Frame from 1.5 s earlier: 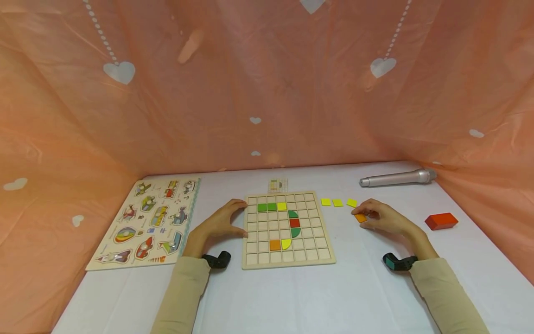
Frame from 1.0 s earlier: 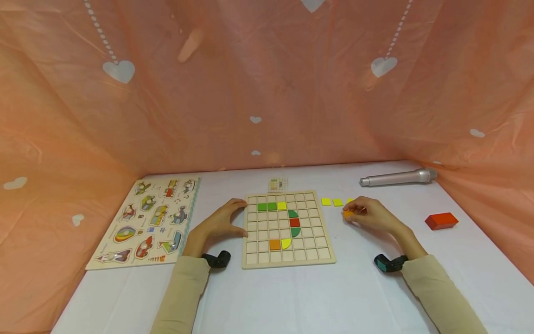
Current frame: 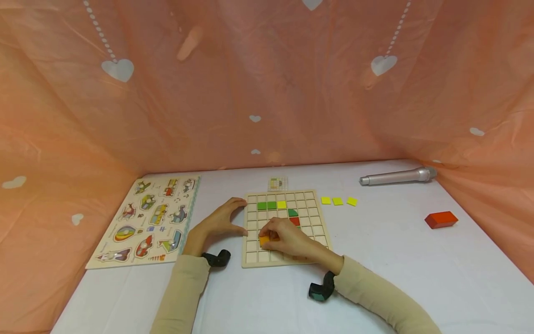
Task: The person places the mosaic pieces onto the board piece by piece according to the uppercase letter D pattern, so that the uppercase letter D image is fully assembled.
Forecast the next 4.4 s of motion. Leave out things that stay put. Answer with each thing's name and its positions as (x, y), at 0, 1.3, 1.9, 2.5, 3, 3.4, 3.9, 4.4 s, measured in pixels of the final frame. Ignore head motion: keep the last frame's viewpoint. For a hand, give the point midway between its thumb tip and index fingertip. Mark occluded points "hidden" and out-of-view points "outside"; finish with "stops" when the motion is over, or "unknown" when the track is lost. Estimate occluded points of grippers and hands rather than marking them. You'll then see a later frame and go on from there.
yellow square mosaic tile: (326, 200) (326, 200) (326, 199) (323, 194) (287, 199) (266, 214) (262, 231) (261, 233)
right hand: (257, 243) (279, 210) (321, 199) (317, 194) (283, 200) (261, 216) (256, 232) (256, 234)

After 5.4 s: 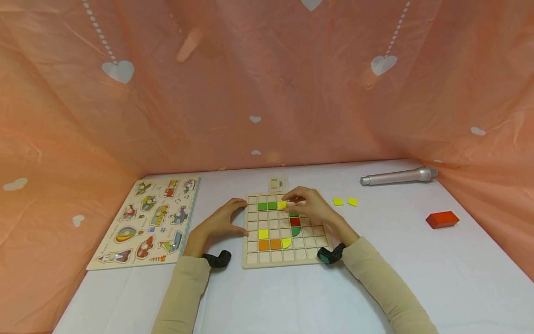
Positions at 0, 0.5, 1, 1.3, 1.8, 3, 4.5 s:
yellow square mosaic tile: (338, 201) (338, 201) (338, 201) (337, 201) (305, 198) (261, 225) (263, 224)
right hand: (282, 206) (324, 192) (332, 202) (331, 202) (300, 199) (258, 227) (347, 201)

